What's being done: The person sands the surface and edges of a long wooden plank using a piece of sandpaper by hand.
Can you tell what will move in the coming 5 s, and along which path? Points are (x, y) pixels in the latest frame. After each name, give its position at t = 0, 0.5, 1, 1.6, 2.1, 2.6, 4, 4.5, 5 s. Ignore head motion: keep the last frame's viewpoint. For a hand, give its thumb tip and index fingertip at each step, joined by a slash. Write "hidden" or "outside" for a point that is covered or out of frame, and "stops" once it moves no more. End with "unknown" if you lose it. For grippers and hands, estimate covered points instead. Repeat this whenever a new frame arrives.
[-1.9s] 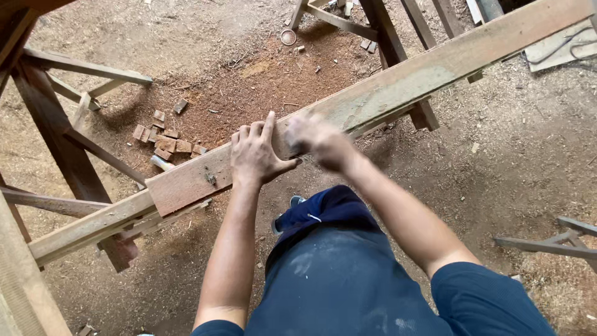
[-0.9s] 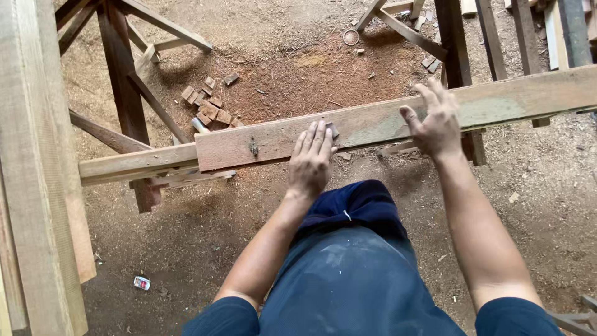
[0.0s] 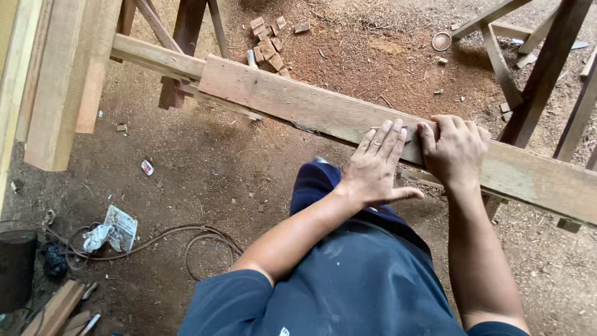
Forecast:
small folded piece of sandpaper: (399, 133) (364, 117) (313, 91) (369, 109) (353, 113) (343, 116) (333, 114) (362, 117) (381, 122)
left hand: (405, 183)/(390, 124) (396, 160)/(364, 104) (357, 122)/(320, 82) (402, 140)/(363, 96) (363, 142)/(352, 95) (370, 148)/(337, 100) (366, 137)/(323, 101) (393, 139)/(356, 97) (405, 162)/(379, 110)
right hand: (421, 123)/(433, 119) (435, 116)/(437, 116) (432, 114)/(435, 113) (394, 159)/(412, 95) (393, 159)/(413, 98) (393, 159)/(413, 97) (393, 156)/(412, 96) (393, 157)/(414, 98) (395, 159)/(417, 99)

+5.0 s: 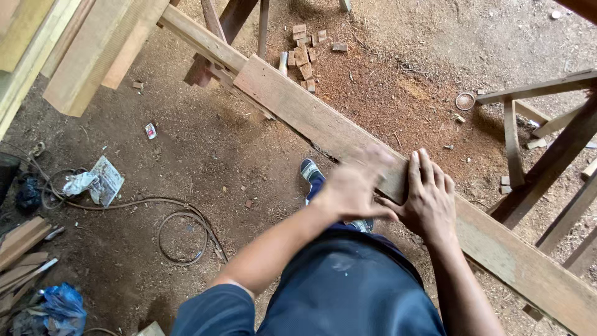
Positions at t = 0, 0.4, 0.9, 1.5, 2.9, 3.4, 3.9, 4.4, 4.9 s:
small folded piece of sandpaper: (377, 161) (264, 76) (288, 101) (283, 86) (287, 75) (300, 54) (295, 77) (280, 44) (308, 96)
left hand: (385, 205)/(379, 148) (296, 104)/(270, 61) (297, 120)/(298, 96) (283, 84)/(286, 83) (291, 67)/(290, 77) (286, 47)/(288, 58) (287, 66)/(288, 77) (276, 45)/(280, 54) (285, 79)/(291, 84)
right hand: (378, 199)/(416, 152) (377, 198)/(419, 146) (338, 171)/(384, 119) (335, 159)/(359, 114) (338, 155)/(358, 106) (341, 158)/(358, 107) (337, 156)/(356, 107) (338, 154)/(359, 107) (337, 153)/(358, 103)

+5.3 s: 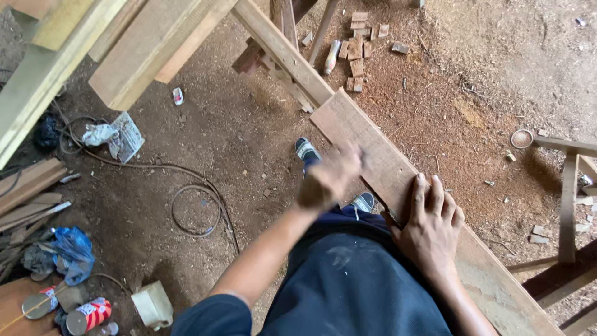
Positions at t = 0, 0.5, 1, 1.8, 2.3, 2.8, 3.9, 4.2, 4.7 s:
small folded piece of sandpaper: (357, 157) (355, 143) (341, 106) (393, 166) (374, 131) (368, 119) (375, 187) (445, 278) (421, 260)
left hand: (350, 162)/(351, 155) (360, 161)/(364, 161) (340, 115)/(341, 116) (399, 174)/(394, 172) (379, 132)/(374, 134) (374, 132)/(374, 142) (373, 160)/(384, 134) (373, 152)/(381, 138) (367, 155)/(369, 137)
right hand: (386, 219)/(422, 175) (385, 218)/(425, 178) (387, 215)/(427, 177) (389, 218)/(432, 175) (389, 215)/(440, 176) (385, 218)/(441, 176) (365, 192)/(379, 179) (433, 262)/(432, 258) (415, 253)/(412, 250)

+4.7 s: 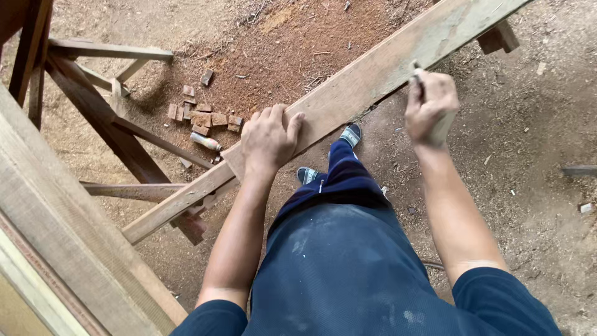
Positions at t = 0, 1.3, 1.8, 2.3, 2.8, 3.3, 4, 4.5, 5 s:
small folded piece of sandpaper: (416, 71) (332, 151) (344, 146) (353, 143) (389, 119) (398, 116) (402, 112) (357, 164) (340, 128)
left hand: (298, 113)/(282, 109) (305, 113)/(283, 122) (307, 114)/(283, 127) (304, 115)/(282, 127) (303, 114)/(280, 127) (300, 119)/(277, 134) (301, 116)/(279, 133) (340, 157)/(336, 139) (330, 117)/(331, 111)
right hand: (407, 76)/(405, 79) (339, 138)/(333, 144) (350, 134)/(347, 145) (369, 128)/(362, 142) (407, 108)/(401, 116) (403, 104)/(400, 105) (410, 100)/(412, 105) (361, 166)/(373, 162) (377, 114)/(379, 110)

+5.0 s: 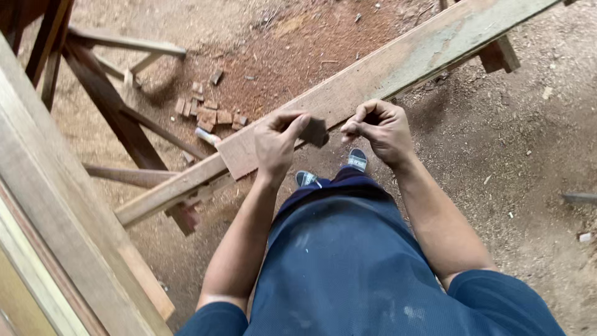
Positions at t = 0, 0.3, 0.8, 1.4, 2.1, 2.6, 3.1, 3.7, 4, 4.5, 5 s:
small folded piece of sandpaper: (314, 132) (349, 116) (335, 105) (315, 122) (360, 100) (357, 103) (343, 116) (352, 98) (329, 110) (308, 123) (323, 112)
left hand: (305, 120)/(306, 116) (338, 125)/(331, 107) (277, 84)/(258, 107) (275, 86)/(255, 109) (274, 87)/(254, 110) (271, 85)/(252, 109) (270, 84)/(252, 109) stops
right hand: (351, 119)/(353, 115) (346, 113)/(345, 98) (341, 113)/(337, 109) (328, 121)/(321, 116) (359, 93)/(354, 91) (357, 98)/(348, 98) (338, 111)/(337, 108) (350, 92)/(346, 88) (338, 99)/(332, 98) (315, 114)/(309, 115) (326, 102)/(321, 107)

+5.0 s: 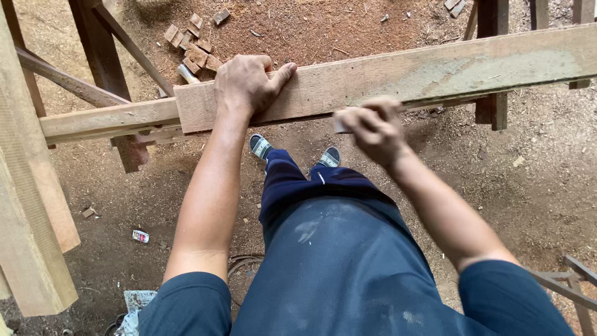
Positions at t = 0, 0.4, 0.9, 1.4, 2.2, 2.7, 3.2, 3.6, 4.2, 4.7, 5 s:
small folded piece of sandpaper: (342, 122) (359, 121) (247, 144) (326, 127) (227, 147) (439, 88) (460, 101) (426, 77) (580, 40) (432, 95) (417, 100)
left hand: (294, 66)/(264, 87) (293, 67)/(265, 85) (293, 70)/(267, 82) (205, 72)/(200, 99) (189, 75)/(199, 90) (204, 86)/(208, 99) (253, 111)/(235, 85) (287, 96)/(271, 70) (303, 92)/(284, 78) (295, 120)/(283, 82) (308, 147)/(296, 79)
right hand: (349, 114)/(342, 116) (361, 113)/(354, 115) (263, 139)/(256, 135) (327, 123)/(320, 123) (231, 139)/(223, 139) (442, 77)/(427, 78) (421, 94)/(398, 91) (400, 86)/(384, 84) (494, 48)/(480, 37) (437, 97)/(417, 95) (413, 90)/(407, 97)

